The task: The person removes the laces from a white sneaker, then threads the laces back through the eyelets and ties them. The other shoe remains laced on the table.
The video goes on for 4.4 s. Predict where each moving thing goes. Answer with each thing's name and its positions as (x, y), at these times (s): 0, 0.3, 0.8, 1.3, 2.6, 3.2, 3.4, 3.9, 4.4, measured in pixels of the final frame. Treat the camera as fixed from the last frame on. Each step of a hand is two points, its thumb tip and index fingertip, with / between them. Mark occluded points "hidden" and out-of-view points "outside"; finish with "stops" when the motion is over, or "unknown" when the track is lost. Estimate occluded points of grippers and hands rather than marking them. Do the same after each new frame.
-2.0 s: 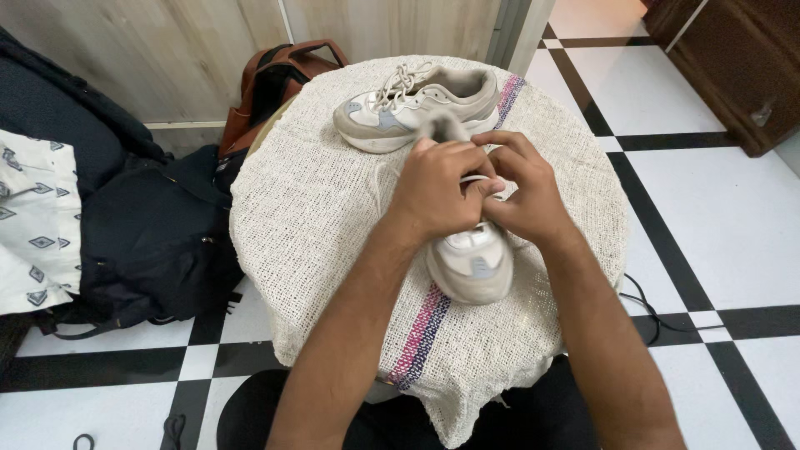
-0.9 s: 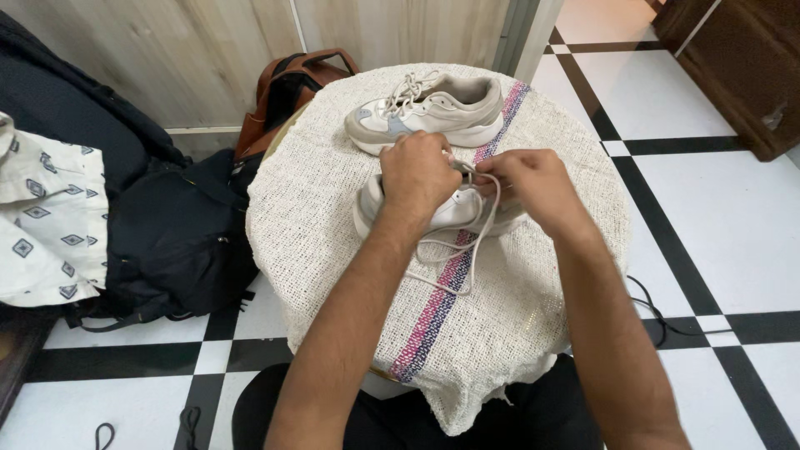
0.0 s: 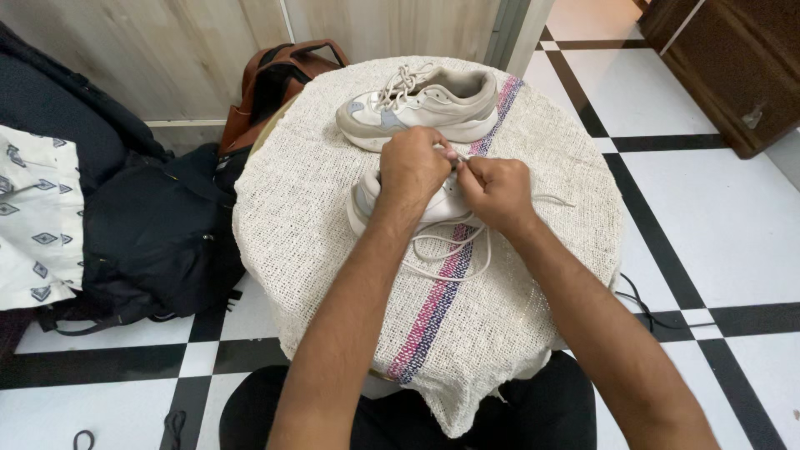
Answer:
left hand: (456, 155)/(450, 154) (453, 153)/(448, 152) (456, 153)/(450, 151) (445, 141)/(439, 146) (454, 143)/(446, 151) (447, 185)/(451, 175) (451, 179)/(452, 169) (446, 172)/(453, 168) (449, 165)/(455, 161)
right hand: (462, 165)/(468, 184) (462, 166)/(475, 187) (461, 167)/(472, 182) (454, 175)/(476, 195) (482, 150)/(474, 154) (470, 180)/(463, 161) (469, 171)/(469, 162) (465, 175)/(464, 165) (470, 166)/(473, 152)

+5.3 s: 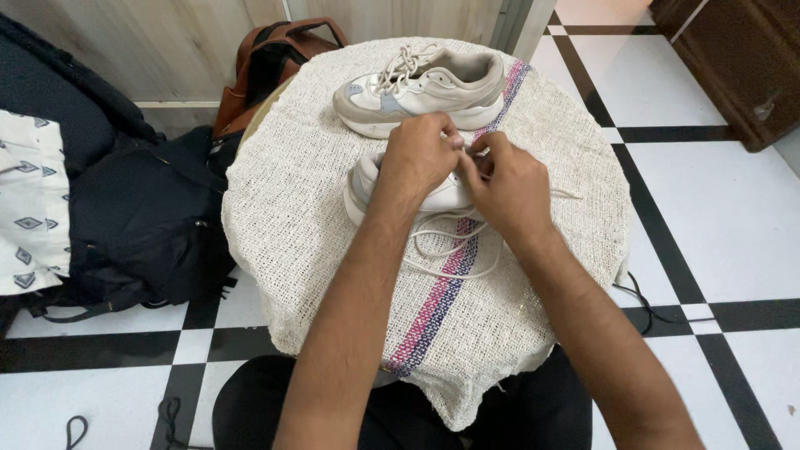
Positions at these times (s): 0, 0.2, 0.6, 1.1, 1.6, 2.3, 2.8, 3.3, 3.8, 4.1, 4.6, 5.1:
left hand: (460, 144)/(452, 142) (457, 127)/(451, 133) (458, 141)/(449, 143) (455, 145)/(449, 143) (464, 138)/(447, 143) (452, 125)/(440, 140) (446, 138)/(438, 137) (451, 110)/(438, 138) (459, 150)/(449, 141) (446, 172)/(442, 152) (444, 158)/(436, 140) (441, 163)/(434, 145)
right hand: (462, 158)/(478, 150) (467, 158)/(479, 154) (466, 161)/(475, 167) (471, 154)/(478, 174) (467, 155)/(484, 178) (461, 175)/(475, 191) (460, 178)/(475, 195) (462, 164)/(480, 184) (467, 158)/(479, 170) (475, 150)/(483, 163) (471, 156)/(469, 151) (458, 184)/(457, 179)

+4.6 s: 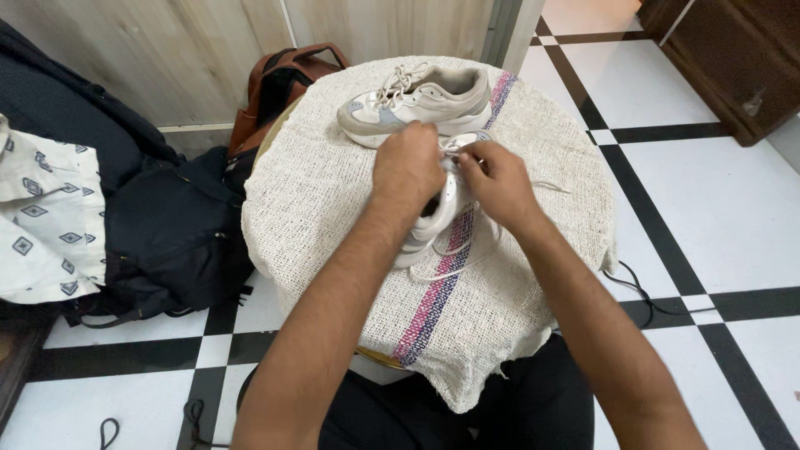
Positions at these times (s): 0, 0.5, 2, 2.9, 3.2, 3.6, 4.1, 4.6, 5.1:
white shoelace: (472, 212) (469, 211) (468, 213) (472, 198) (471, 197) stops
left hand: (438, 160)/(431, 143) (436, 165)/(430, 149) (426, 150)/(441, 147) (437, 157)/(440, 157) (436, 156)/(440, 152) (435, 160)/(434, 155) (434, 164)/(435, 166) (444, 166)/(426, 161) (438, 161)/(426, 157)
right hand: (462, 156)/(461, 152) (451, 182)/(451, 178) (452, 175)/(449, 167) (446, 169)/(452, 163) (445, 170)/(452, 162) (449, 166)/(452, 157) (446, 169)/(450, 160) (449, 164)/(449, 150) (449, 163)/(445, 163)

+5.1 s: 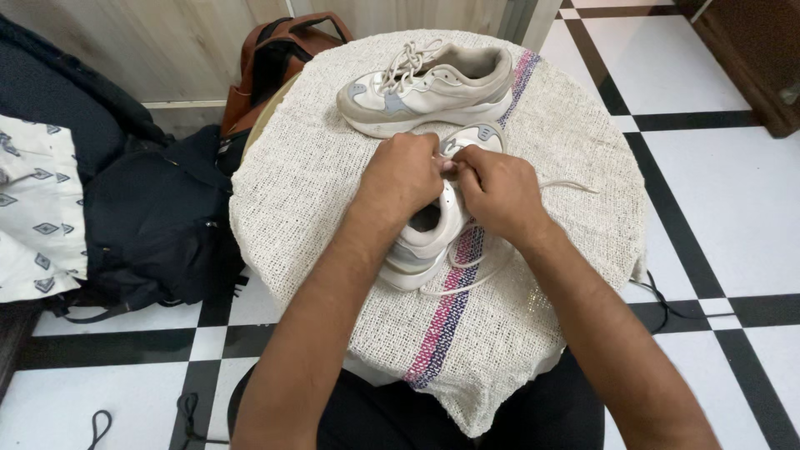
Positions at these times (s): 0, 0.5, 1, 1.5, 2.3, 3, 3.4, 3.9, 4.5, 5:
white shoelace: (478, 206) (478, 209) (479, 205) (494, 183) (487, 203) (525, 203) (511, 207) stops
left hand: (448, 162)/(434, 157) (444, 157)/(434, 160) (440, 151)/(435, 158) (441, 166)/(428, 148) (468, 216)/(441, 193) (461, 195)/(436, 182) (458, 212)/(444, 198) (460, 214)/(443, 200) (463, 214)/(446, 208) (463, 211)/(442, 186)
right hand: (461, 166)/(456, 166) (452, 171)/(454, 170) (457, 166)/(454, 161) (523, 139)/(511, 141) (492, 192)/(494, 196) (589, 129)/(589, 112) (470, 159)/(470, 142) (463, 162)/(452, 152) (465, 144)/(466, 144) (464, 162)/(455, 155)

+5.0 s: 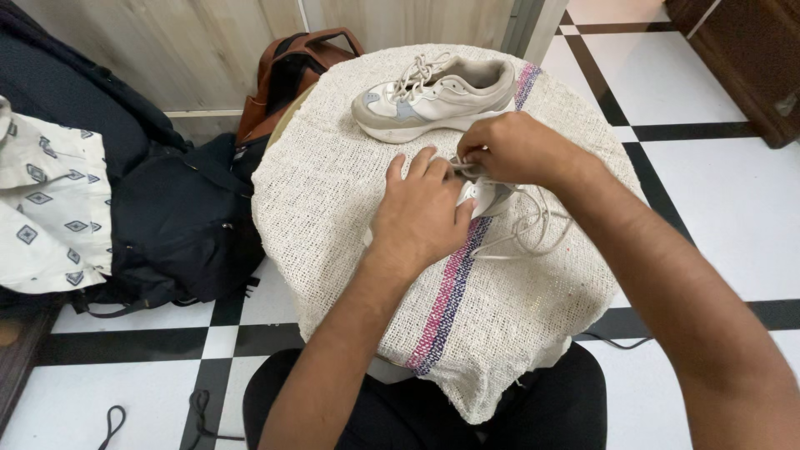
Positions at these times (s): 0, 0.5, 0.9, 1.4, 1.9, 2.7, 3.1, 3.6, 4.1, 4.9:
left hand: (472, 204)/(453, 182) (477, 199)/(463, 186) (477, 197)/(465, 179) (482, 203)/(469, 187) (480, 203)/(468, 190) stops
right hand: (474, 161)/(465, 154) (477, 137)/(478, 133) (479, 156)/(468, 149) (486, 119)/(490, 127) (482, 157)/(478, 151) (495, 148)/(470, 142) (484, 158)/(480, 150) (503, 108)/(506, 102) (485, 162)/(481, 155) (492, 152)/(477, 145)

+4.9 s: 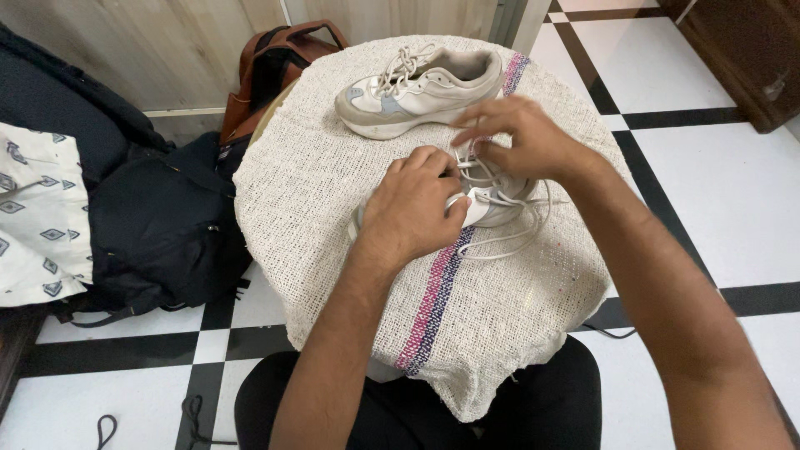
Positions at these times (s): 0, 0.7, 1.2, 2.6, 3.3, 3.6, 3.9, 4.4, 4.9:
white shoelace: (501, 198) (500, 191) (500, 204) (499, 206) (499, 200) (494, 194) (492, 195) (494, 191) (494, 183)
left hand: (464, 207)/(455, 195) (466, 208)/(459, 198) (466, 208)/(457, 198) (465, 209)/(462, 204) (484, 217)/(468, 210) (475, 217)/(467, 212) (478, 210)/(471, 202) (477, 206)/(472, 195) (477, 207)/(476, 195)
right hand: (476, 149)/(461, 142) (484, 106)/(486, 98) (467, 161)/(459, 149) (455, 151)/(475, 155) (465, 139)/(482, 151) (466, 122)/(476, 132) (462, 116)/(480, 122) (488, 209)/(496, 192) (497, 201)/(500, 196)

